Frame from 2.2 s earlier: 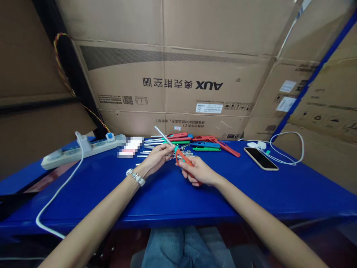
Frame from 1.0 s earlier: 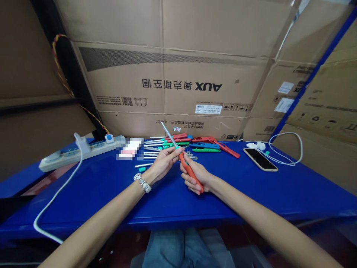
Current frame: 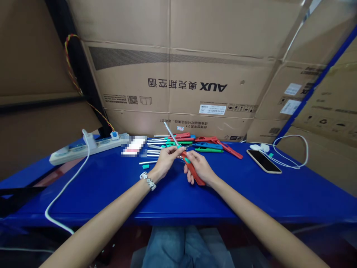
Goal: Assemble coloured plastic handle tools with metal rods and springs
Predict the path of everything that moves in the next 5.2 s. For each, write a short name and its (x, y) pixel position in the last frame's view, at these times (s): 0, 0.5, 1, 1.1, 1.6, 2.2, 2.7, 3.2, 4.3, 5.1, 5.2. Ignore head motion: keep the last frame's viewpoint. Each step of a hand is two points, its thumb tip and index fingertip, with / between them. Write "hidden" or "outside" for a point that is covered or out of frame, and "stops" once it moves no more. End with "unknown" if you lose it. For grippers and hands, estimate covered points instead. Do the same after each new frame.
red-handled lighter with metal rod: (186, 160) (188, 163) (185, 136) (185, 136) (181, 136) (177, 140) stops
green-handled lighter with metal rod: (177, 143) (177, 143) (177, 143) (177, 143) (177, 143) (177, 143) (177, 143) (176, 142) (173, 141) (158, 177) (157, 180)
left hand: (186, 148)/(185, 153) (188, 153)/(185, 159) (170, 134)/(170, 138) (167, 134)/(166, 135) (167, 140)/(170, 139) (171, 143)/(172, 143) (172, 144)/(174, 144) (172, 144)/(172, 143) (170, 145)/(169, 144) (155, 182)/(156, 183) (156, 184)/(156, 185)
right hand: (186, 152)/(184, 159) (188, 155)/(185, 161) (187, 140)/(187, 141) (188, 137)/(189, 137) (184, 136)/(183, 134) (184, 148)/(182, 150) (184, 148)/(182, 149) (187, 140)/(188, 139) (189, 139)/(191, 141) (188, 168)/(189, 168) (185, 170)/(186, 169)

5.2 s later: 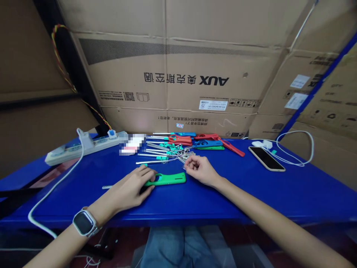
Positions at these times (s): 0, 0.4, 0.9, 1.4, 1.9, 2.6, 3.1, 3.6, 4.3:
green-handled lighter with metal rod: (155, 180) (160, 181) stops
small clear-handled screwdriver: (193, 171) (193, 171) (193, 171) (193, 171) (192, 172) (198, 169) (195, 162) stops
left hand: (154, 184)/(154, 185) (188, 162)/(188, 163) (189, 161)/(187, 162) (186, 169)/(185, 172) (186, 173)/(185, 177) (187, 175)/(188, 177) (185, 175)/(186, 178) (186, 176)/(187, 180) (185, 182)/(188, 180)
right hand: (185, 169)/(186, 168) (185, 165)/(187, 165) (188, 163)/(186, 163) (190, 165)/(190, 167) (190, 170)/(193, 169) (191, 165)/(192, 166) (191, 155)/(196, 152) stops

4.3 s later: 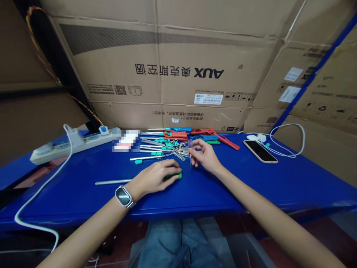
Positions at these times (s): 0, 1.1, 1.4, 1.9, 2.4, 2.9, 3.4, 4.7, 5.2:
small clear-handled screwdriver: (191, 154) (181, 155) (181, 154) stops
right hand: (187, 149)/(191, 146) (179, 155)/(182, 152) (173, 155)/(178, 150) (177, 146)/(173, 147) (175, 146)/(178, 145) (171, 147)/(176, 143) (173, 148)/(176, 149) (176, 143)/(172, 143) (172, 149)/(175, 149)

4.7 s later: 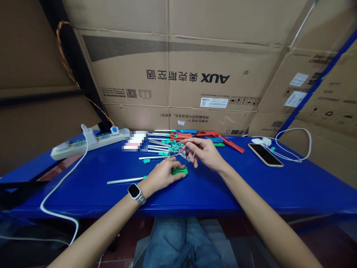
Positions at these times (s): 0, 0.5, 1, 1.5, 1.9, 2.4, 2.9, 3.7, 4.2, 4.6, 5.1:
green-handled lighter with metal rod: (162, 174) (161, 174) (162, 172) (167, 166) (173, 133) (174, 130) (178, 130) stops
small clear-handled screwdriver: (186, 154) (185, 153) (197, 163) (196, 165) stops
blue plastic handle half: (210, 140) (210, 140) (210, 140) (210, 140) (210, 140) hidden hidden (207, 139) (178, 164) (167, 167) (170, 170)
blue plastic handle half: (210, 138) (210, 138) (210, 138) (210, 138) (210, 138) hidden hidden (208, 138) (180, 162) (166, 165) (169, 167)
left hand: (185, 175)/(185, 170) (185, 175)/(185, 169) (178, 175)/(177, 161) (172, 170)/(176, 160) (171, 136)/(176, 129) (166, 135)/(171, 132) (174, 135)/(177, 134) (196, 141)/(199, 141) (169, 165)/(171, 162) (160, 167)/(162, 167) (163, 171)/(163, 172)
right hand: (185, 143)/(180, 143) (180, 149)/(182, 149) (193, 167)/(194, 165) (181, 172)/(180, 161) (185, 136)/(183, 133) (184, 132)/(183, 128) (196, 137)/(192, 134) (210, 143)/(206, 138) (188, 167)/(183, 162) (176, 168)/(172, 163) (181, 171)/(176, 164)

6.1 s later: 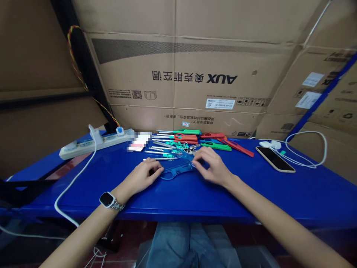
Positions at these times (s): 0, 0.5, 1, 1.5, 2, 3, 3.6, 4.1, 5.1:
blue plastic handle half: (177, 162) (180, 143) (188, 146) stops
metal rod with teal fitting and wires: hidden hidden hidden hidden (172, 154) (174, 145) stops
left hand: (164, 169)/(161, 174) (168, 147)/(172, 148) (173, 147)/(173, 148) (174, 145)/(176, 144) (175, 153)/(175, 153) (176, 145)/(178, 144) (179, 145)/(183, 142) (181, 145)/(183, 145) (178, 142)/(179, 142)
right hand: (194, 162)/(194, 165) (188, 145)/(188, 147) (190, 155)/(189, 153) (189, 158)/(191, 153) (192, 157)/(192, 157) (194, 147)/(193, 149) (191, 143)/(189, 145) (190, 150)/(188, 150) (186, 148)/(185, 143)

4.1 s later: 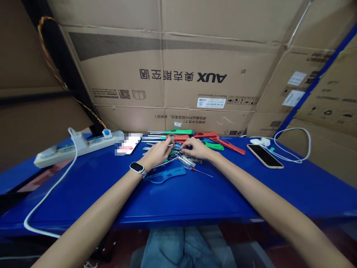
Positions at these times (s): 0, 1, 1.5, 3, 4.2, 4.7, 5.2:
blue plastic handle half: (166, 174) (166, 174) (166, 174) (166, 174) (166, 174) (172, 174) (174, 173)
metal rod with teal fitting and wires: (170, 144) (166, 144) (165, 142) (165, 148) (155, 167) (157, 167) (158, 167)
left hand: (172, 146)/(174, 146) (169, 143)/(169, 143) (165, 138)/(169, 136) (167, 145)/(170, 148) (161, 184)/(161, 182) (171, 173)/(172, 171) (171, 172)/(174, 174)
right hand: (182, 151)/(180, 151) (177, 149)/(176, 144) (180, 148)/(179, 149) (186, 144)/(186, 149) (170, 166)/(178, 171) (176, 169)/(182, 173) (178, 166)/(182, 170)

